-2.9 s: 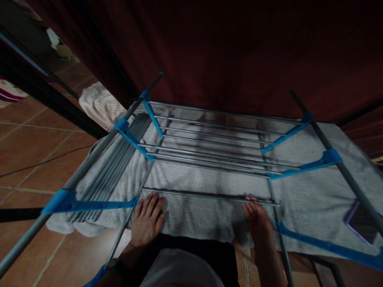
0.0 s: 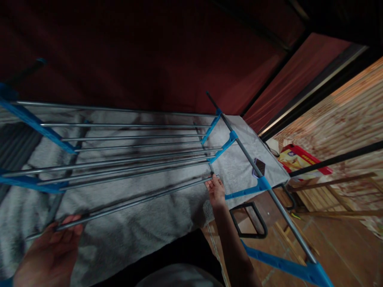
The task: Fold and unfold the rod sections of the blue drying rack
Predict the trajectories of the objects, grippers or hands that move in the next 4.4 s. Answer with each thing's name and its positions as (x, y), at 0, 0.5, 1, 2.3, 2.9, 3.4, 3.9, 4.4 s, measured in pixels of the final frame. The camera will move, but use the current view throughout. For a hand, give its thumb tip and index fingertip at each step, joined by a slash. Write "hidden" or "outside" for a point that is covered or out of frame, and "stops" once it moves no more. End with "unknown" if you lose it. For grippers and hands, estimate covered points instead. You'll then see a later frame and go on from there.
gray metal rod: (150, 196) (157, 197) (153, 201) (153, 202) (148, 203) (128, 207) (136, 204) (146, 201)
right hand: (213, 174)/(216, 181) (206, 178)/(207, 180) (191, 189)/(193, 188) (181, 195)/(182, 194) (184, 195)/(184, 194) (187, 194)/(187, 196) (185, 194)/(186, 193) (192, 188)/(192, 187)

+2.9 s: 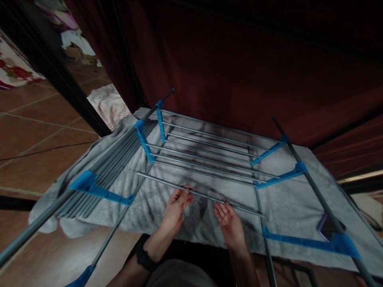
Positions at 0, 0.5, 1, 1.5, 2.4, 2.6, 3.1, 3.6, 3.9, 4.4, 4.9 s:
left hand: (191, 190)/(189, 189) (190, 185)/(188, 181) (196, 189)/(192, 184) (192, 187)/(185, 193) (163, 183)/(161, 184) (150, 182)/(145, 181) (145, 179)/(142, 178) (144, 181)/(143, 180) (145, 181)/(142, 178) (144, 180)/(142, 179) (146, 178)/(142, 179)
right hand: (227, 204)/(225, 204) (230, 204)/(229, 207) (230, 203)/(230, 203) (238, 201)/(237, 200) (261, 211)/(265, 211) (261, 212)/(264, 213) (263, 212)/(266, 212) (260, 211)/(265, 211) stops

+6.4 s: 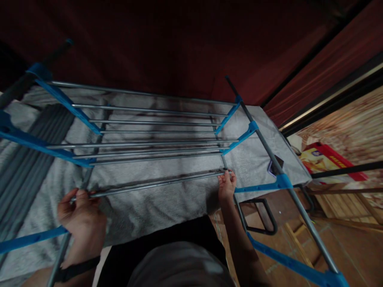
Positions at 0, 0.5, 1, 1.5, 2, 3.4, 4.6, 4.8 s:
gray metal rod: (169, 182) (166, 185) (167, 184) (169, 183) (172, 181) (167, 183) (125, 175) (97, 173)
left hand: (91, 191)/(81, 193) (86, 190)/(74, 196) (84, 192)/(81, 197) (101, 190)/(98, 189) (111, 185)/(107, 192) (156, 187)/(153, 184) (141, 177)/(136, 150) (120, 178)/(109, 141)
right hand: (227, 171)/(230, 173) (228, 171)/(228, 177) (227, 172)/(228, 176) (227, 172)/(227, 174) (224, 171)/(227, 177) (207, 179)/(209, 179) (184, 186)/(177, 194) (177, 202)/(172, 216)

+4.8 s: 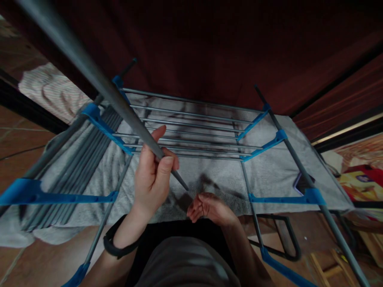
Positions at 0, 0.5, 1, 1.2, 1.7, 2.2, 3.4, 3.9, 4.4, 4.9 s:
gray metal rod: (157, 151) (192, 171) (184, 181) (184, 181) (189, 179) (186, 178) (189, 177) (190, 178) (190, 176) (187, 175)
left hand: (171, 158)/(166, 130) (196, 174)/(198, 167) (187, 183)/(191, 181) (184, 182)/(189, 182) (173, 180)/(178, 177) (170, 179)/(172, 178) (168, 181)/(169, 178) (161, 181)/(166, 177) (142, 177)/(144, 173) (139, 172)/(122, 167)
right hand: (199, 194)/(193, 206) (212, 184)/(210, 181) (219, 180)/(218, 177) (219, 179)/(219, 177) (226, 177)/(225, 178) (231, 177)/(232, 176) (238, 176)/(238, 178) (238, 178)/(238, 178) stops

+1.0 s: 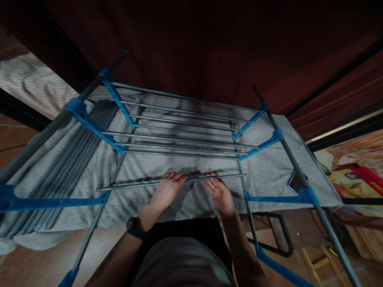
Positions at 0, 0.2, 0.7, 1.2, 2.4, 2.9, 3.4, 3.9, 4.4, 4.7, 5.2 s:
gray metal rod: (180, 181) (179, 181) (185, 179) (182, 177) (185, 177) (186, 178) (186, 176) (182, 175) stops
left hand: (183, 183)/(186, 181) (180, 183)/(185, 182) (168, 180)/(174, 176) (165, 179)/(167, 178) (163, 181)/(164, 178) (156, 181)/(161, 177) (135, 178)/(138, 173) (132, 172)/(113, 167) (134, 169)/(130, 174) (134, 171)/(129, 174) (132, 174)/(128, 175)
right hand: (215, 180)/(214, 177) (216, 179)/(215, 177) (222, 177)/(222, 177) (227, 177)/(229, 176) (235, 175)/(234, 178) (234, 177)/(234, 178) (234, 178)/(235, 178) (233, 179)/(234, 179) (234, 179)/(234, 178) (236, 178)/(236, 177) (236, 176)/(240, 177)

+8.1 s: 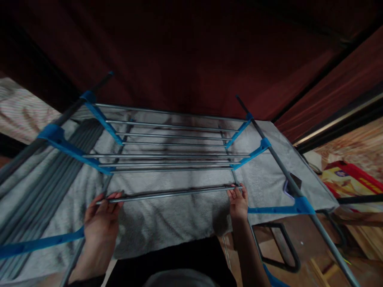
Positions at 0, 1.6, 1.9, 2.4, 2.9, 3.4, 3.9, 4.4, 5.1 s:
gray metal rod: (178, 193) (180, 194) (172, 193) (175, 192) (166, 185) (147, 179) (149, 170) (172, 182) (168, 195)
left hand: (108, 200)/(104, 197) (121, 196)/(121, 196) (143, 192)/(142, 194) (164, 193)/(160, 191) (168, 187)/(160, 174) (148, 180)/(144, 169) (156, 181)/(152, 164) (169, 193)/(176, 176) (155, 204)/(169, 192)

